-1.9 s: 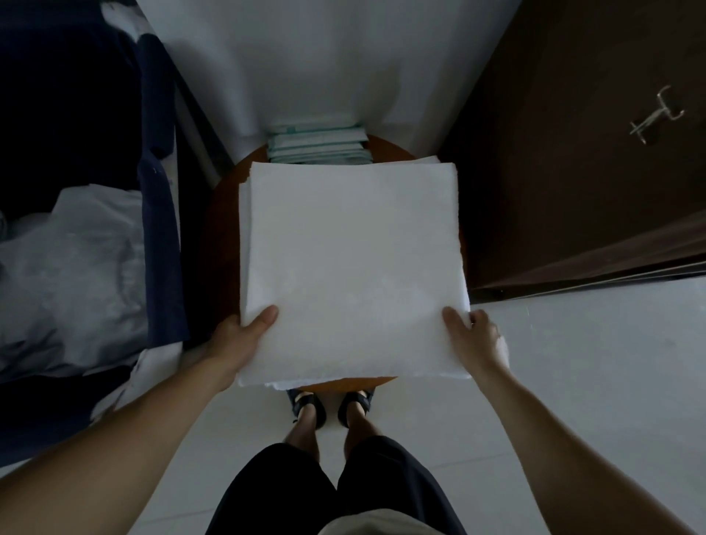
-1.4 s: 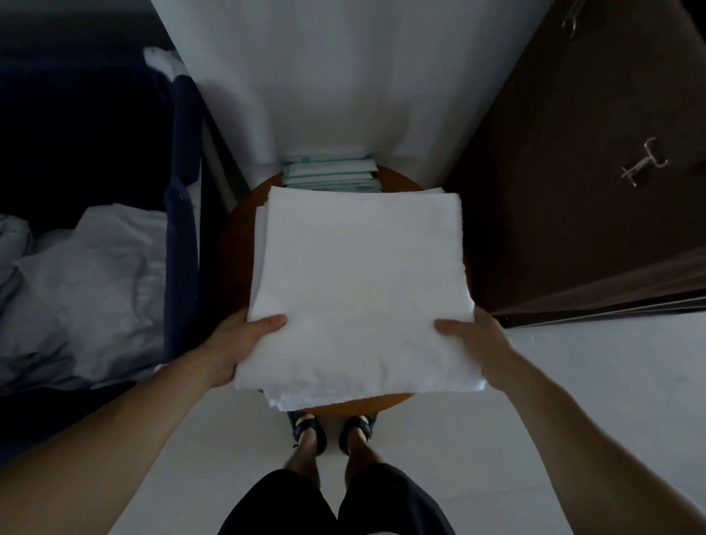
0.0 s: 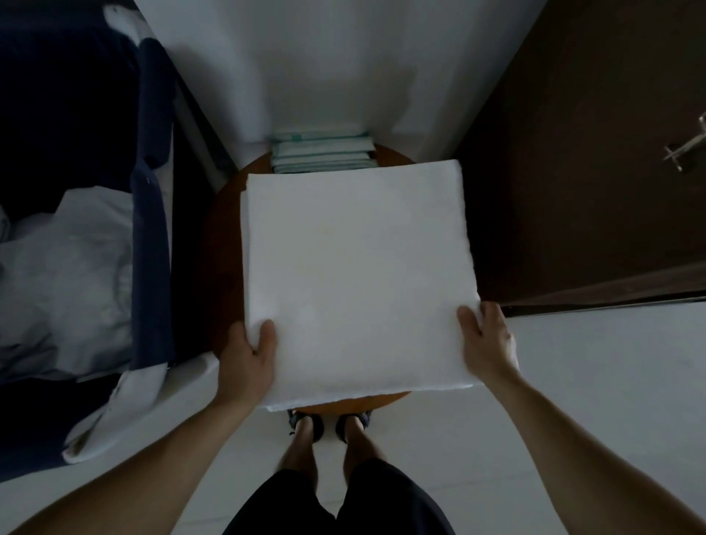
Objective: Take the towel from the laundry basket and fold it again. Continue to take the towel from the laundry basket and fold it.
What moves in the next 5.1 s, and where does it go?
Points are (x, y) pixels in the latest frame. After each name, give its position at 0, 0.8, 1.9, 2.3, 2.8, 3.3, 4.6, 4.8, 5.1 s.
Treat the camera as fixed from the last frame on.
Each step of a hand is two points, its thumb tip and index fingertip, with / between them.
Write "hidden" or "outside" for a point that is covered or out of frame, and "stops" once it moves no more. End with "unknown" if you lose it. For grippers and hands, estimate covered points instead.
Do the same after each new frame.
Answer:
folded white towel: (360, 281) (331, 249) stops
loose white towel: (75, 281) (75, 281) (75, 281) (75, 281) (75, 281) (75, 281) hidden hidden (466, 217)
left hand: (269, 321)/(259, 331) (350, 354)/(332, 304) (188, 398)/(152, 326) outside outside (18, 304)/outside unknown
right hand: (463, 308)/(471, 315) (383, 350)/(389, 301) (241, 402)/(251, 330) outside (1, 318)/(0, 254) (117, 330)/(95, 296) unknown

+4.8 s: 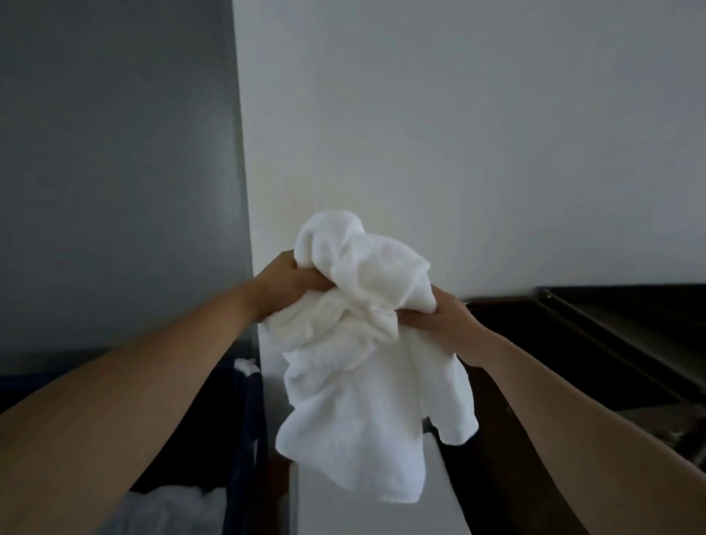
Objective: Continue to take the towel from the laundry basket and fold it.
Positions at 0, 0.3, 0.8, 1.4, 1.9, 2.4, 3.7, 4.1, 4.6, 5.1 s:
loose white towel: (364, 359) (421, 429) (412, 433) (389, 420) (416, 404) (412, 390) (436, 379) (406, 385) (400, 409) (418, 421)
left hand: (339, 281)/(342, 273) (347, 400)/(351, 366) (416, 338)/(412, 324) (400, 343)/(384, 323) (424, 341)/(430, 299) (419, 258)/(408, 268) (417, 329)/(417, 340) (381, 249)/(364, 278) (416, 263)/(392, 284) (368, 360)/(366, 378)
right hand: (389, 313)/(394, 290) (418, 358)/(414, 338) (439, 375)/(413, 339) (435, 351)/(441, 354) (428, 278)/(440, 268) (463, 287)/(439, 276) (470, 202)/(470, 214) (469, 256)/(468, 284) (411, 267)/(406, 294) (508, 221)/(508, 250)

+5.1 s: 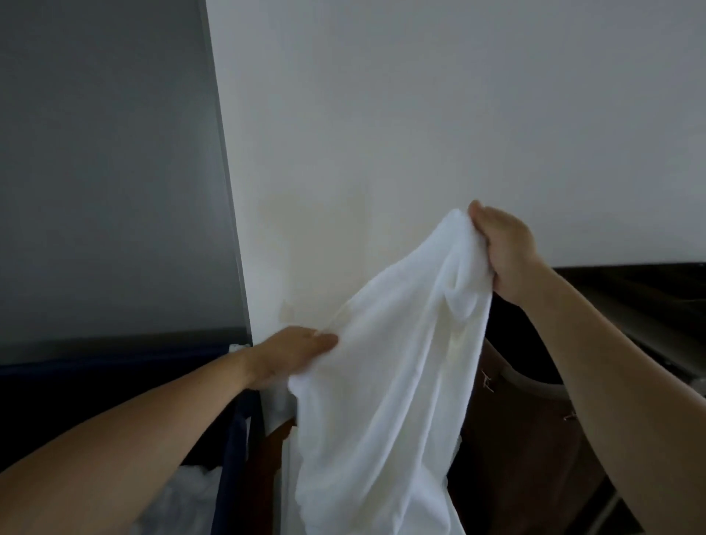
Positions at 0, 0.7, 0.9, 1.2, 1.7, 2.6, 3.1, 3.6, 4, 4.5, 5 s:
loose white towel: (386, 392) (409, 375) (418, 370) (378, 356) (370, 420) (402, 384) (367, 398) (386, 385) (378, 399) (390, 398) (395, 419)
left hand: (338, 337)/(339, 354) (372, 326)/(377, 335) (351, 307)/(352, 330) (361, 120)/(344, 151) (392, 283)/(375, 306) (367, 313)/(363, 330) (407, 257)/(382, 275) (360, 275)/(352, 294) (377, 284)/(371, 293) (358, 268)/(362, 289) (391, 281)/(385, 312)
right hand: (465, 202)/(464, 229) (427, 178)/(435, 211) (464, 188)/(472, 224) (457, 235)/(454, 259) (399, 270)/(392, 292) (448, 193)/(457, 220) (408, 268)/(393, 283) (443, 247)/(439, 260) (400, 268)/(394, 293) (424, 246)/(445, 281) (405, 284)/(393, 308)

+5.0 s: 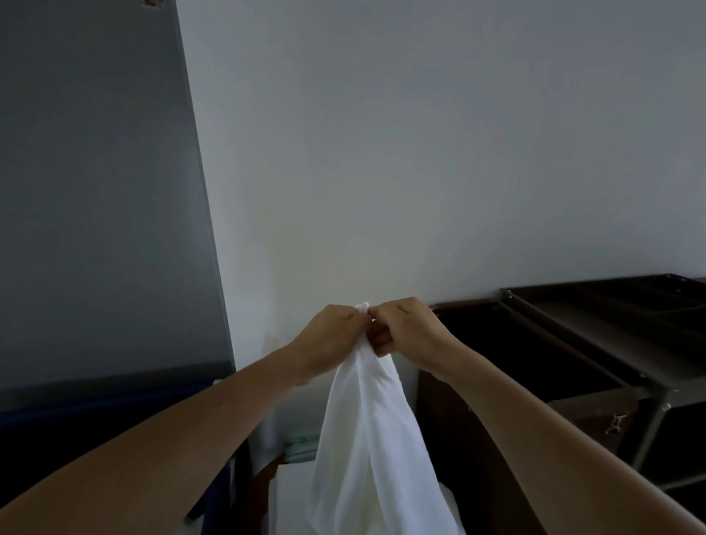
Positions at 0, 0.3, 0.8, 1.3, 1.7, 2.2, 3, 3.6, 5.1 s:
loose white towel: (373, 452) (370, 451) (366, 459) (370, 455) (364, 455) (356, 424) (345, 369) (336, 356) (351, 367)
left hand: (365, 311)/(360, 343) (352, 317)/(351, 338) (353, 332)/(352, 339) (351, 335)/(363, 338) (350, 330)/(360, 335) (334, 293)/(339, 293) (330, 213)/(340, 221) (267, 170)/(274, 179) (271, 155)/(276, 168)
right hand: (379, 313)/(368, 337) (374, 311)/(364, 321) (344, 334)/(357, 322) (348, 330)/(362, 331) (354, 340)/(368, 336) (356, 321)/(369, 338) (345, 275)/(366, 291) (378, 264)/(392, 276) (421, 311)/(437, 338)

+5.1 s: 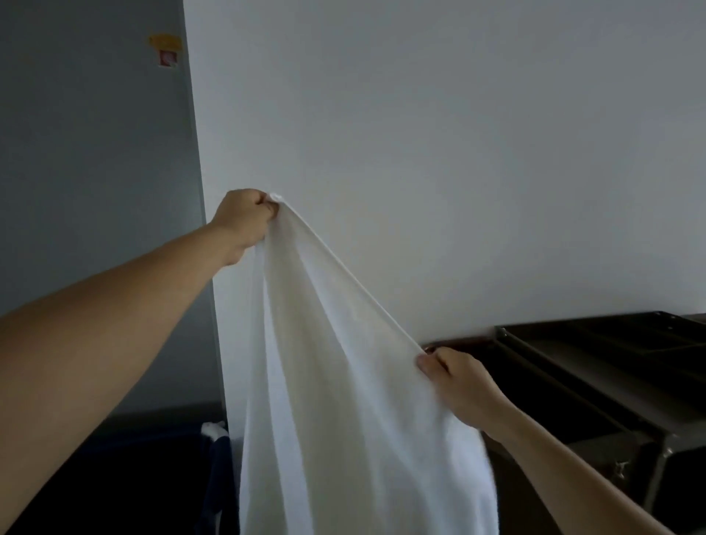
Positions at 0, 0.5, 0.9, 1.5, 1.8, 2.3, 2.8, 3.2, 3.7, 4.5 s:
loose white towel: (347, 414) (353, 442) (350, 452) (360, 455) (353, 455) (342, 443) (352, 449) (332, 440) (330, 445) (344, 465)
left hand: (272, 203)/(277, 215) (273, 270)/(276, 277) (261, 274)/(268, 274) (301, 304)/(322, 301) (341, 341)/(364, 343) (333, 301)/(319, 318) (315, 283)/(303, 303) (269, 287)/(261, 305) (259, 296)/(253, 306) (349, 339)/(342, 311)
right hand: (417, 355)/(433, 383) (446, 407)/(446, 411) (449, 401)/(449, 406) (378, 350)/(379, 360) (349, 337)/(349, 344) (364, 357)/(376, 344) (397, 377)/(416, 397) (444, 405)/(460, 423) (460, 379)/(458, 362) (392, 367)/(389, 374)

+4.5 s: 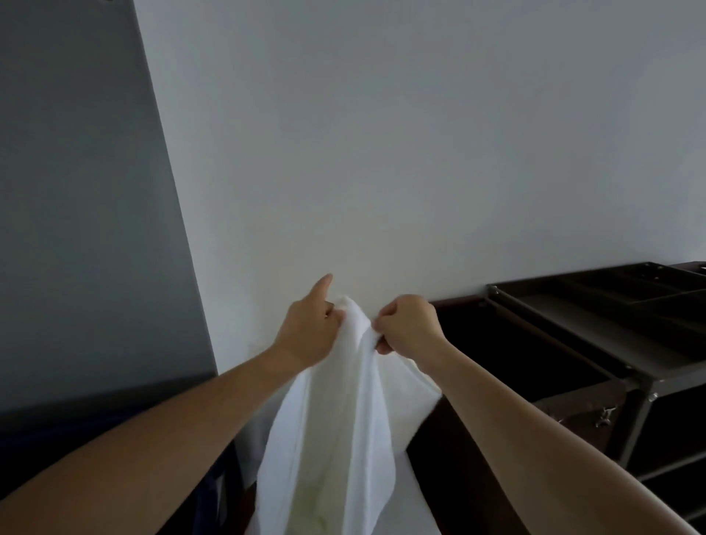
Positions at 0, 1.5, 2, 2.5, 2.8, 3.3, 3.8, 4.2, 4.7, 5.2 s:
loose white towel: (336, 430) (336, 429) (305, 412) (320, 345) (319, 348) (330, 353) (328, 323) (329, 335) (332, 364) (345, 339)
left hand: (336, 305)/(328, 276) (319, 296)/(315, 309) (261, 246)/(265, 244) (192, 181)/(197, 191) (170, 193)/(169, 199) (192, 179)/(195, 184) (175, 114)/(180, 125) (182, 161)/(186, 172) (202, 179)/(202, 186) (219, 155)/(219, 160)
right hand: (383, 330)/(380, 338) (375, 347)/(369, 329) (385, 435)/(388, 417) (407, 202)/(438, 220) (394, 180)/(426, 195) (431, 162)/(458, 182) (427, 114)/(454, 122) (418, 158)/(443, 167) (425, 199)/(446, 187) (427, 178)/(440, 172)

